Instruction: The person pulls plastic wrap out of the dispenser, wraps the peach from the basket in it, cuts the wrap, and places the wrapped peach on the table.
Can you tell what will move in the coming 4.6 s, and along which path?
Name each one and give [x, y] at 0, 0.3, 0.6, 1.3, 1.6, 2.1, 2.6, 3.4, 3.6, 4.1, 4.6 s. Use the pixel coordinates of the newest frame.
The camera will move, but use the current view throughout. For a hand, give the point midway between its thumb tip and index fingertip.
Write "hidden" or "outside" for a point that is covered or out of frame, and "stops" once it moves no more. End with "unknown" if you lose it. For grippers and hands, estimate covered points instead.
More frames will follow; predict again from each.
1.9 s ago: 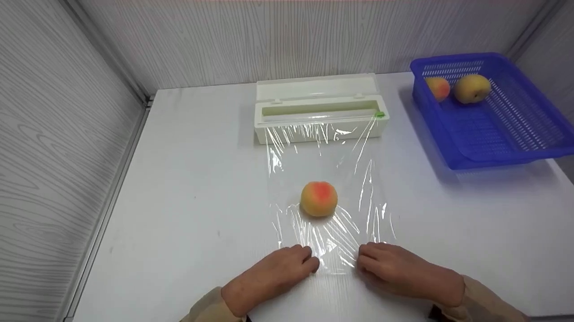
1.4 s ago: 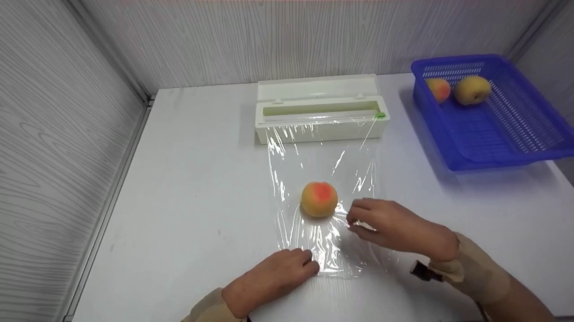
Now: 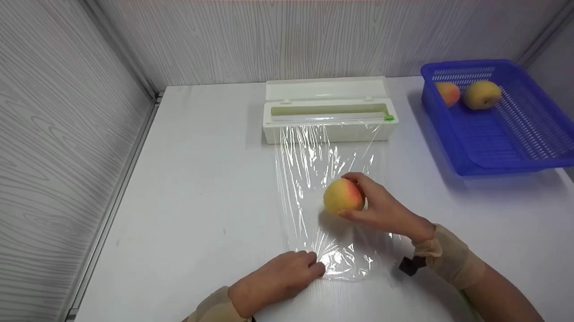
yellow and red peach: [343, 198] [343, 246] [344, 256] [344, 253] [344, 253] [344, 253] [346, 253] [343, 238] [342, 238] [345, 233] [344, 226]
clear plastic wrap sheet: [330, 199] [335, 199] [334, 199] [335, 200] [336, 201] [336, 200] [336, 199] [336, 189] [336, 187] [335, 185] [334, 182]
left hand: [311, 267] [314, 267] [314, 266] [315, 266] [313, 264] [310, 263] [313, 253] [311, 225] [334, 225] [342, 228] [341, 218]
right hand: [336, 195] [336, 239] [336, 251] [365, 274] [363, 268] [365, 267] [364, 263] [362, 244] [362, 241] [359, 233] [363, 220]

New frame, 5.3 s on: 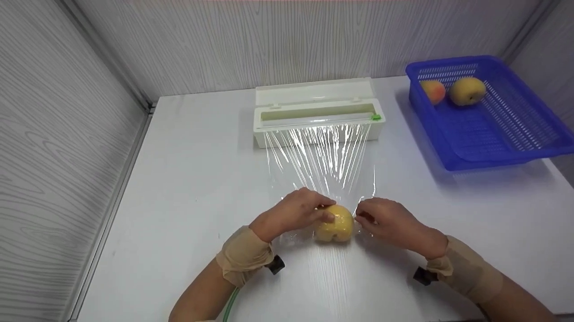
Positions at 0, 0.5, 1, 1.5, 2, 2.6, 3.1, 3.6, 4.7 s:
yellow and red peach: [335, 224] [330, 218] [331, 212] [328, 205] [332, 200] [329, 190] [329, 184] [330, 176] [332, 160]
clear plastic wrap sheet: [323, 182] [322, 178] [324, 171] [334, 165] [323, 164] [319, 157] [320, 154] [321, 149] [325, 147]
left hand: [332, 210] [329, 199] [324, 188] [320, 175] [325, 193] [321, 184] [323, 179] [327, 178] [327, 155]
right hand: [354, 215] [343, 211] [326, 207] [323, 199] [324, 196] [323, 180] [328, 181] [330, 169] [331, 156]

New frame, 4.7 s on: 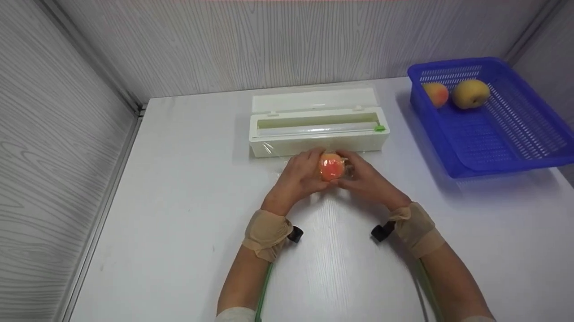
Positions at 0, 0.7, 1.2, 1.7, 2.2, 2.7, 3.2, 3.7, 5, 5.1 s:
clear plastic wrap sheet: [324, 154] [322, 159] [322, 160] [323, 160] [329, 160] [327, 164] [329, 164] [331, 165] stops
right hand: [330, 163] [327, 161] [329, 161] [328, 161] [326, 161] [344, 155] [358, 149] [362, 170] [366, 154] [373, 143]

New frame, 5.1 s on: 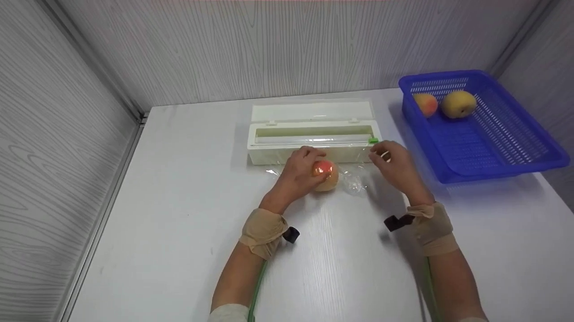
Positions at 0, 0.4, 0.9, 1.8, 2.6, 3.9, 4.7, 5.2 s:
green slide cutter: [373, 140] [373, 140] [375, 142] hidden hidden [330, 143] [291, 144] [281, 146]
left hand: [324, 160] [348, 135] [368, 130] [366, 132] [365, 134] [326, 138] [289, 140] [277, 140]
right hand: [366, 150] [368, 130] [362, 138] stops

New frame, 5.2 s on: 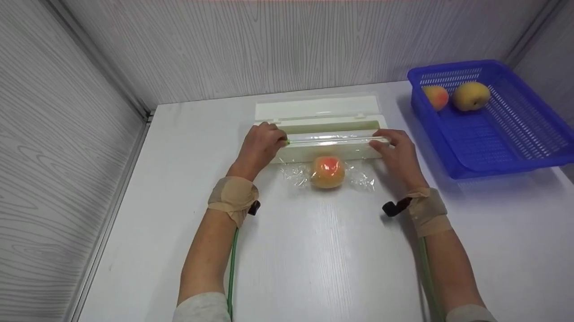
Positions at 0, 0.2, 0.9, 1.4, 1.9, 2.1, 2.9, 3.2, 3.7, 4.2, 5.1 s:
yellow and red peach: [327, 173] [327, 173] [327, 173] [327, 173] [327, 173] [331, 172] [329, 170] [329, 171] [329, 179] [327, 190] [326, 187]
clear plastic wrap sheet: [327, 167] [327, 167] [327, 167] [327, 167] [327, 167] [340, 169] [329, 166] [328, 167] [329, 174] [327, 184] [328, 186]
green slide cutter: [286, 142] [284, 143] [257, 145] stops
left hand: [282, 137] [279, 137] [254, 138] [252, 139] [293, 141] [332, 166] [325, 162] [324, 166] [323, 175] [320, 184] [316, 172]
right hand: [368, 135] [367, 134] [369, 134] [367, 134] [367, 133] [369, 133] [333, 160] [326, 167] [327, 171] [325, 176] [324, 183]

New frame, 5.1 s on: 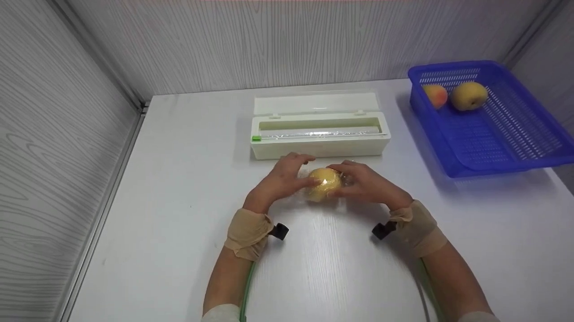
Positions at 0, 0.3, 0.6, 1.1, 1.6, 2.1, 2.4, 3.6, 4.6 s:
yellow and red peach: [324, 183] [327, 185] [330, 185] [333, 190] [342, 182] [343, 179] [334, 168] [326, 161] [349, 190]
clear plastic wrap sheet: [326, 182] [331, 184] [334, 184] [338, 192] [347, 184] [350, 182] [341, 170] [330, 168] [350, 197]
left hand: [315, 168] [323, 170] [332, 179] [337, 182] [341, 172] [340, 168] [329, 160] [331, 153] [366, 189]
right hand: [323, 179] [324, 179] [330, 180] [332, 178] [339, 160] [346, 158] [343, 154] [346, 144] [349, 187]

